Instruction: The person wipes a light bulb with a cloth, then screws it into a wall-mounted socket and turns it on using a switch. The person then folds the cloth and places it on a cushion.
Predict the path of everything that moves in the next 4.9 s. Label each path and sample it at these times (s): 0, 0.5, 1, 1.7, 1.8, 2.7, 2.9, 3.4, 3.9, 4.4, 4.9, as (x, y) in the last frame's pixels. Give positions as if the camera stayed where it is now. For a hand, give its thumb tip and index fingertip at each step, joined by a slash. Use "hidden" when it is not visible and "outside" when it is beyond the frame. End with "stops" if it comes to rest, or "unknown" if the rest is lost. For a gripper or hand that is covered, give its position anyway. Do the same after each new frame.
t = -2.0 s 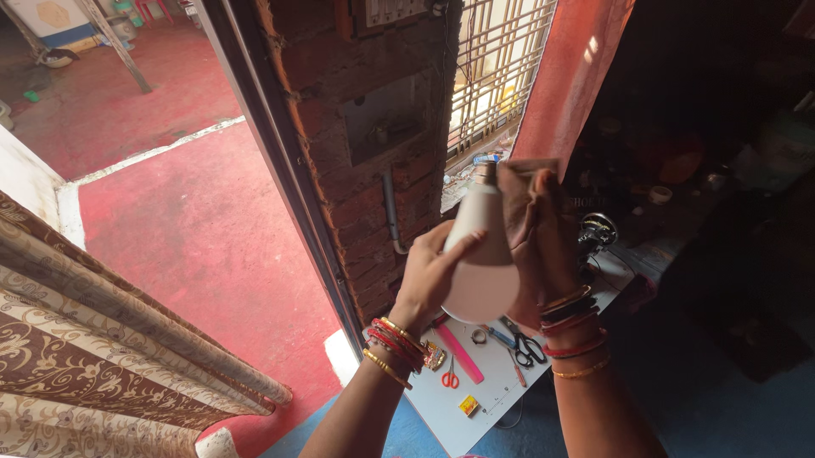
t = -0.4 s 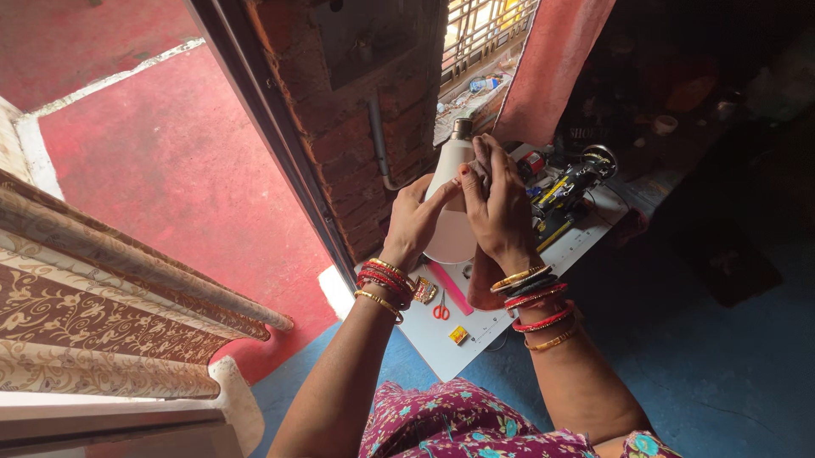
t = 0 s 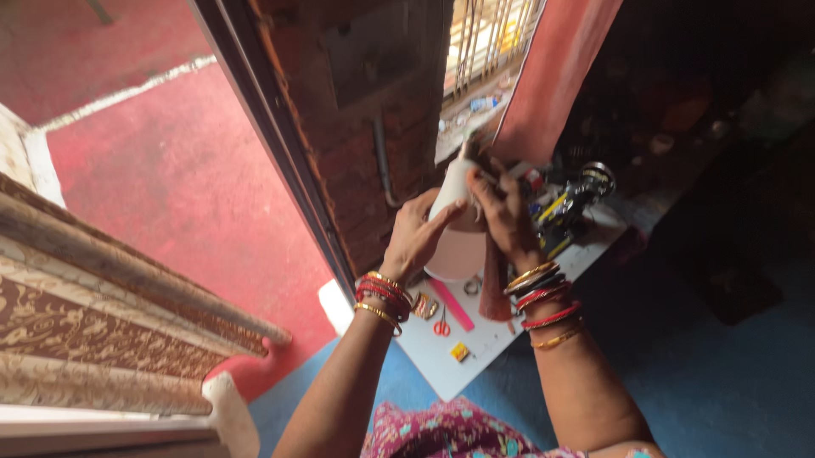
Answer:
white light bulb: (457, 219) (458, 219) (471, 200) (462, 114) (465, 99) (361, 148) (339, 172) (328, 167) (329, 184) (370, 259) (408, 300)
pinkish-brown cloth: (490, 223) (488, 237) (503, 219) (497, 133) (500, 115) (423, 193) (399, 220) (366, 199) (345, 198) (395, 271) (428, 300)
left hand: (460, 203)/(450, 211) (463, 204)/(453, 205) (476, 189)/(465, 178) (464, 95)/(457, 102) (463, 79)/(457, 83) (337, 120)/(360, 126) (315, 146)/(332, 141) (316, 155)/(325, 147) (320, 178)/(329, 168) (357, 252)/(367, 238) (394, 295)/(405, 277)
right hand: (475, 174)/(468, 164) (478, 174)/(472, 166) (489, 162)/(504, 130) (474, 91)/(500, 53) (472, 84)/(500, 44) (363, 94)/(370, 95) (333, 124)/(343, 110) (317, 157)/(340, 104) (320, 219)/(348, 153) (357, 267)/(374, 212) (402, 316)/(426, 257)

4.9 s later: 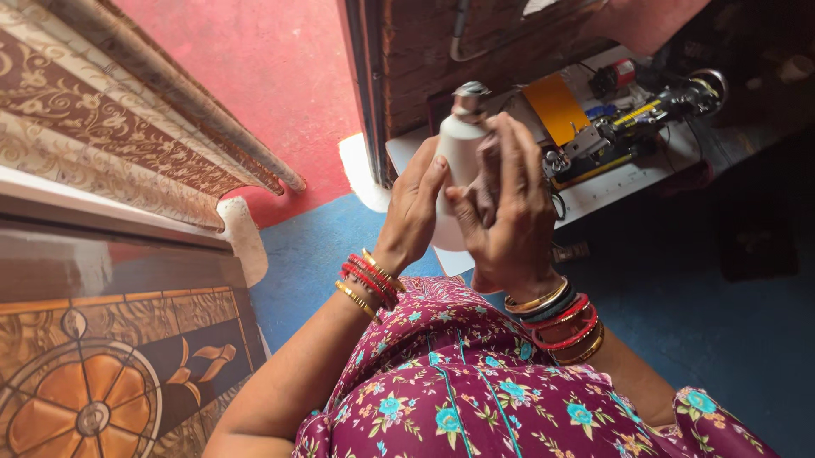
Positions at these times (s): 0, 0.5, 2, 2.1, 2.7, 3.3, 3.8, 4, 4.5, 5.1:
white light bulb: (460, 172) (465, 191) (435, 184) (438, 182) (509, 198) (516, 244) (529, 270) (499, 248) (460, 188) (468, 181)
pinkish-brown cloth: (489, 178) (532, 184) (475, 160) (477, 157) (554, 217) (587, 192) (586, 243) (564, 217) (537, 205) (544, 186)
left hand: (447, 160)/(462, 143) (440, 158)/(468, 160) (423, 144)/(445, 146) (428, 141)/(448, 149) (527, 202)/(517, 162) (531, 261)/(526, 203) (536, 301)/(544, 234) (480, 235)/(507, 205) (457, 161)/(469, 150) (455, 148)/(475, 146)
right hand: (449, 189)/(506, 119) (514, 167)/(542, 103) (447, 169)/(482, 116) (445, 169)/(485, 113) (525, 225)/(582, 180) (582, 246)/(577, 160) (530, 303)/(587, 220) (557, 268)/(543, 189) (493, 216)/(552, 142) (509, 192)/(549, 119)

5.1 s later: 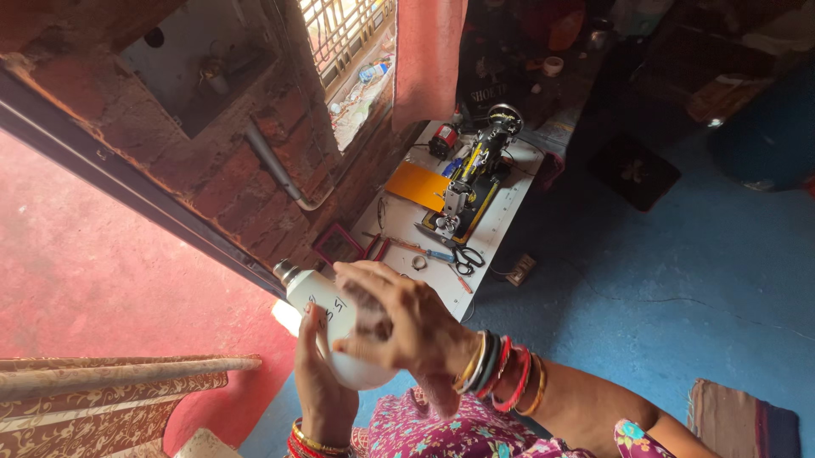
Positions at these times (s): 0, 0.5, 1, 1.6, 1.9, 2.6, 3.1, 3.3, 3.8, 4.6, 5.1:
white light bulb: (337, 326) (337, 309) (301, 278) (350, 275) (334, 279) (341, 299) (375, 324) (371, 322) (342, 320) (393, 337) (383, 326)
pinkish-brown cloth: (371, 314) (362, 284) (327, 289) (399, 329) (391, 277) (408, 324) (423, 369) (419, 371) (413, 355) (442, 364) (399, 286)
left hand: (308, 312)/(328, 295) (305, 285)/(326, 274) (287, 273)/(318, 251) (373, 283)/(303, 272) (353, 274)/(303, 254) (353, 297)/(320, 273) (392, 331)/(357, 281) (391, 326)/(357, 279) (362, 322)/(309, 289) (426, 346)/(381, 301) (418, 324)/(369, 292)
right hand: (342, 343)/(345, 263) (332, 312)/(344, 250) (307, 312)/(317, 255) (388, 243)/(348, 259) (373, 249)/(373, 225) (359, 256)/(346, 266) (386, 274)/(362, 271) (394, 277)/(363, 272) (409, 269)/(387, 263) (416, 261)/(377, 278) (415, 296)/(393, 268)

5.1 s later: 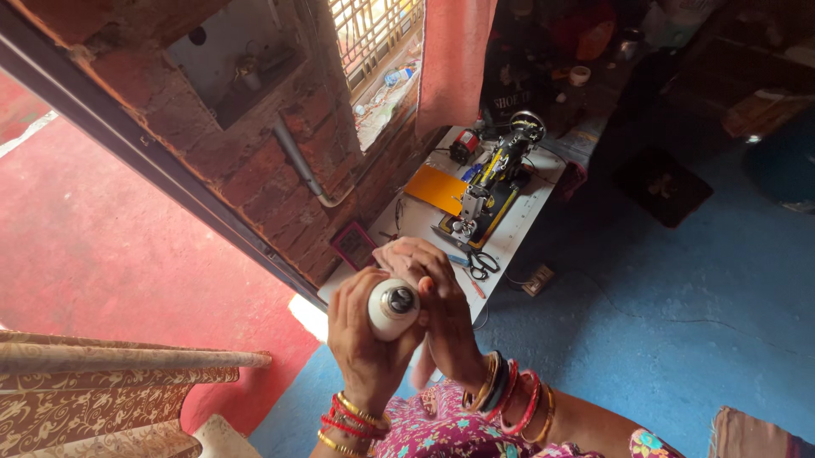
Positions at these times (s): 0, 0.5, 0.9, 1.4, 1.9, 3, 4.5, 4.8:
white light bulb: (395, 309) (392, 312) (374, 253) (401, 289) (341, 259) (335, 316) (373, 292) (370, 290)
pinkish-brown cloth: (411, 274) (445, 359) (441, 305) (452, 316) (431, 295) (361, 306) (409, 311) (405, 315)
left hand: (428, 310)/(383, 276) (418, 322)/(369, 276) (405, 258)/(357, 223) (420, 297)/(386, 251) (363, 254)/(319, 233) (307, 288)/(326, 278) (359, 263)/(375, 254) (353, 265)/(371, 258)
right hand: (426, 283)/(407, 257) (419, 262)/(387, 277) (447, 244)/(425, 235) (434, 241)/(410, 235) (435, 260)/(422, 238) (338, 338)/(345, 265) (355, 265)/(365, 247) (350, 256)/(362, 242)

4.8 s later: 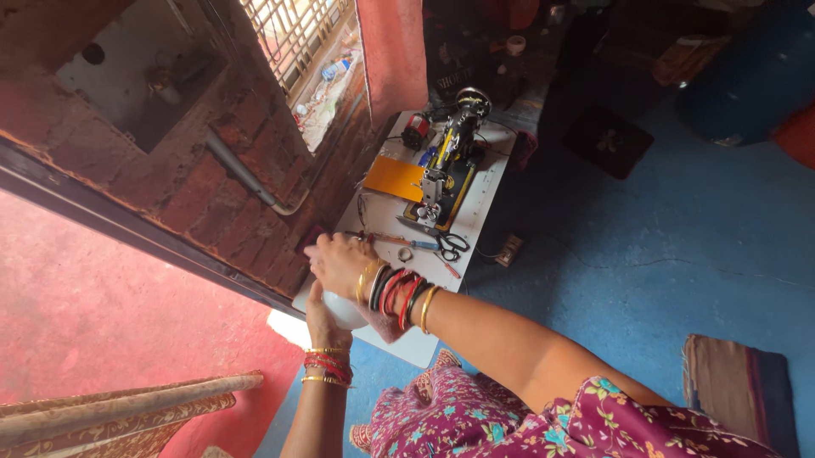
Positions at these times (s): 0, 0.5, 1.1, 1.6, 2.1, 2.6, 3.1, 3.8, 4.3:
white light bulb: (341, 298) (329, 276) (339, 287) (331, 297) (326, 285) (302, 280) (329, 290) (339, 300) (384, 332)
pinkish-brown cloth: (381, 318) (326, 322) (387, 317) (391, 345) (382, 309) (362, 323) (389, 311) (393, 316) (422, 348)
left hand: (319, 276)/(337, 264) (312, 276)/(332, 271) (312, 278)/(330, 265) (306, 283)/(328, 268) (300, 273)/(315, 266) (312, 273)/(283, 268) (320, 285)/(313, 276) (342, 288)/(323, 285) (380, 317)/(383, 317)
right hand: (313, 268)/(324, 251) (310, 313)/(297, 302) (349, 257)/(350, 248) (316, 281)/(326, 252) (354, 249)/(336, 263) (339, 253)/(338, 246) (352, 261)/(334, 279) (373, 278)/(384, 278) (406, 327)/(392, 316)

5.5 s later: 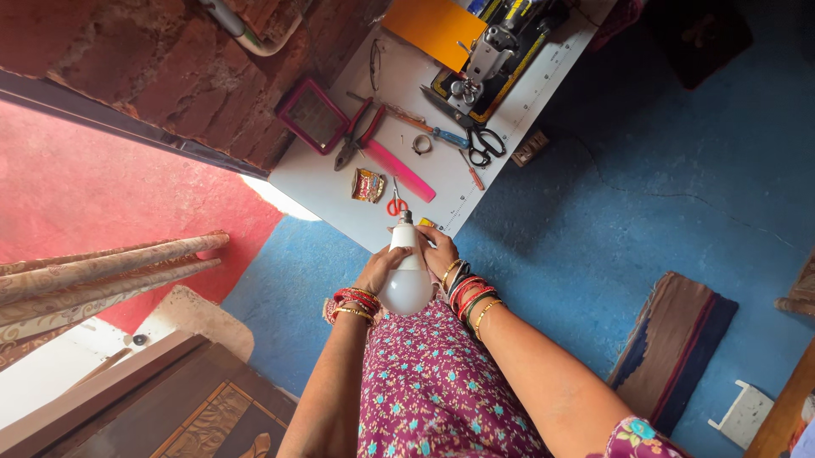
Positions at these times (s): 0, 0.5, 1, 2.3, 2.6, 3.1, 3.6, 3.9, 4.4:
white light bulb: (405, 267) (383, 247) (351, 222) (386, 213) (372, 201) (345, 153) (295, 129) (216, 105) hidden
pinkish-brown cloth: hidden hidden (337, 174) (366, 153) (333, 248) hidden hidden hidden hidden
left hand: (404, 248)/(409, 247) (378, 235)/(381, 231) (346, 212)/(348, 213) (387, 201)/(382, 192) (369, 178)/(371, 167) (336, 134)/(335, 110) (267, 111)/(278, 91) (170, 57)/(192, 26) unknown
right hand: (417, 236)/(416, 229) (398, 225)/(394, 210) (362, 198)/(350, 187) (399, 168)/(389, 161) (387, 133)/(375, 131) (362, 64)/(349, 76) (302, 17)/(284, 38) outside unknown

